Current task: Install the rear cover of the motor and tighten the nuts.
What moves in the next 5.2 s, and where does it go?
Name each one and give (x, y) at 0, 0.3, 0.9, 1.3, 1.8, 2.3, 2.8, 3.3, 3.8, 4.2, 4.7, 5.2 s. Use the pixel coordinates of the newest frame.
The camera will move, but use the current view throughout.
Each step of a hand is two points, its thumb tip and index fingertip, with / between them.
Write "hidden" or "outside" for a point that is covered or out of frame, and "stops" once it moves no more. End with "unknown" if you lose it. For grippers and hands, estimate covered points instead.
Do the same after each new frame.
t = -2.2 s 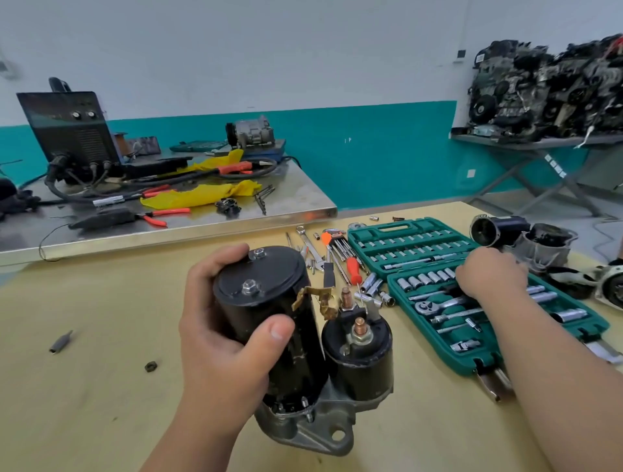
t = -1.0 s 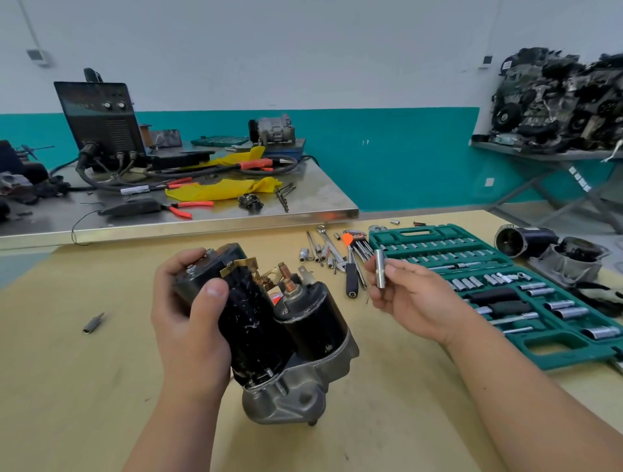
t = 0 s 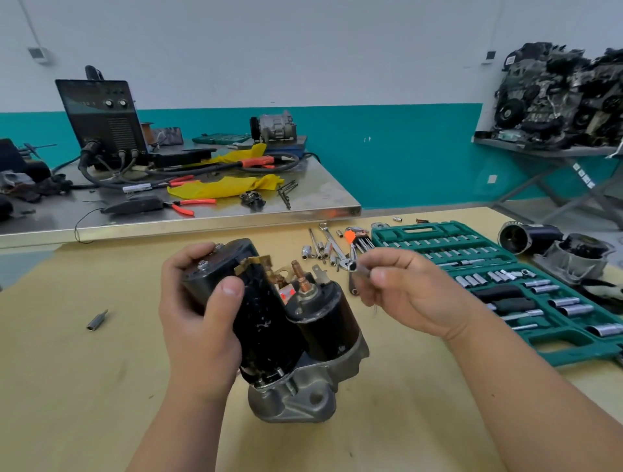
black starter motor with solenoid: (280, 331) (314, 333) (310, 351) (313, 344) (315, 340) (312, 329) (318, 335) (328, 342) stops
long chrome deep socket: hidden (278, 225) (218, 248) (240, 234) (246, 238) (247, 227) (267, 234) (284, 242) (276, 227) (264, 241) (273, 249) (273, 233)
left hand: (234, 283)/(217, 247) (312, 286)/(269, 233) (320, 290)/(280, 233) (331, 285)/(285, 231) (324, 280)/(283, 230) (295, 257)/(277, 225) (311, 264)/(284, 228) (324, 271)/(295, 227) (323, 271)/(293, 229) (309, 270)/(287, 229) (316, 278)/(287, 231) (323, 273)/(291, 228)
right hand: (366, 278)/(351, 269) (279, 216)/(269, 218) (247, 225)/(287, 235) (252, 222)/(251, 209) (252, 208)/(286, 209) (269, 213)/(263, 220) (283, 209)/(263, 215) (264, 210)/(293, 224) (269, 214)/(303, 221) (278, 219)/(266, 227) (273, 216)/(257, 226) (270, 202)/(283, 220)

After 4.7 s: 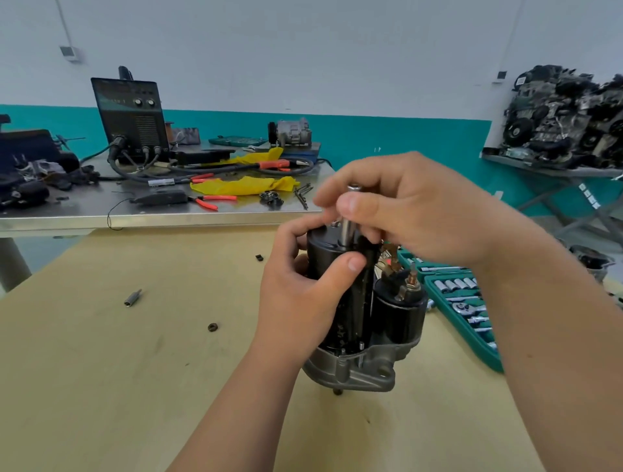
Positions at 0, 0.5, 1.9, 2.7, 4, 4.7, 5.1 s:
black starter motor with solenoid: (358, 309) (359, 309) (375, 319) (374, 318) (368, 316) (370, 319) (380, 320)
long chrome deep socket: (349, 216) (354, 203) (364, 199) (363, 203) (356, 204) (361, 205) (383, 206)
left hand: (357, 255)/(333, 217) (362, 252)/(334, 215) (383, 280)/(353, 226) (378, 275)/(348, 225) (370, 260)/(346, 216) (368, 264)/(349, 219) (394, 267)/(366, 215)
right hand: (328, 201)/(315, 208) (325, 190)/(330, 207) (358, 188)/(336, 189) (331, 193)/(366, 205) (325, 185)/(364, 208) (342, 199)/(343, 191) (343, 195)/(353, 202)

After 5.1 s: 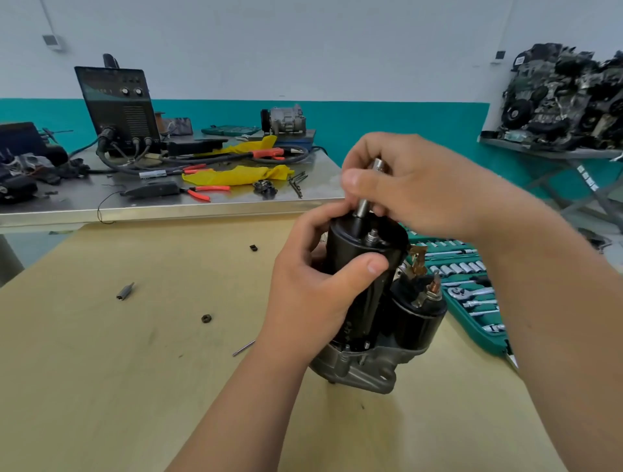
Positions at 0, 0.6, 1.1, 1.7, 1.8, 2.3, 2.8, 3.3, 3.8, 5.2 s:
black starter motor with solenoid: (370, 307) (365, 304) (333, 299) (220, 335) (220, 335) (263, 324) (274, 321) (189, 312) (158, 316) (131, 323)
long chrome deep socket: (369, 188) (345, 187) (398, 159) hidden hidden hidden hidden (336, 322) (343, 340) (343, 340)
left hand: (384, 253)/(354, 199) (363, 252)/(334, 203) (311, 246)/(291, 208) (172, 235)/(165, 230) (261, 286)/(252, 241) (296, 305)/(272, 276) (309, 313)/(275, 285) (217, 301)/(181, 245) (176, 324)/(124, 264) (139, 332)/(128, 279)
right hand: (331, 179)/(341, 186) (321, 183)/(349, 196) (407, 121)/(382, 146) (333, 289)/(329, 291) (329, 284)/(322, 288) (344, 305)/(338, 298) (336, 308)/(331, 298) (326, 313)/(323, 299) (158, 357)/(169, 289) (174, 354)/(148, 332)

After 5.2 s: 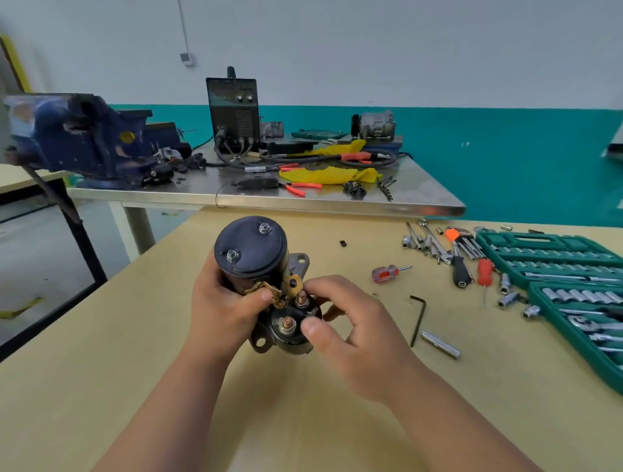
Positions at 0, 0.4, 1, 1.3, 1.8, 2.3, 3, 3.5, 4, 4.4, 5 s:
black starter motor with solenoid: (268, 284) (281, 290) (289, 291) (295, 294) (304, 285) (306, 287) (338, 299) (336, 300) (336, 298) (340, 299) (354, 291)
small dark terminal nut: (302, 303) (317, 317) (325, 316) (331, 318) hidden hidden (531, 317) stops
left hand: (279, 291)/(261, 249) (297, 288)/(275, 245) (301, 307)/(286, 248) (310, 312)/(292, 247) (305, 298)/(300, 252) (314, 306)/(301, 250) (353, 316)/(336, 250) (349, 319)/(331, 252) (350, 317)/(329, 256) (353, 317)/(332, 256) (373, 297)/(351, 237)
right hand: (308, 314)/(289, 292) (321, 319)/(303, 308) (321, 312)/(322, 311) (330, 315)/(319, 312) (460, 256)/(453, 272) (527, 302)/(528, 299) (361, 299)/(351, 298) (367, 302)/(371, 322) (354, 305)/(365, 333) (377, 292)/(377, 316) (365, 283)/(376, 230)

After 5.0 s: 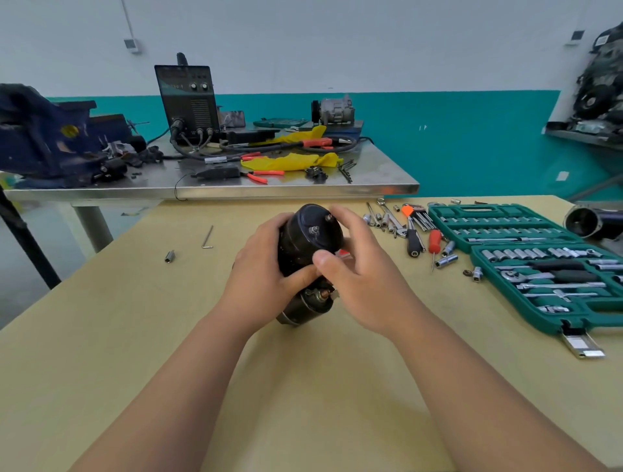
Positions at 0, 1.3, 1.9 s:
black starter motor with solenoid: (308, 263) (312, 271) (297, 287)
left hand: (325, 266)/(303, 213) (252, 219)/(304, 237) (246, 272)/(276, 263)
right hand: (315, 253)/(324, 204) (324, 308)/(335, 262) (326, 318)/(321, 272)

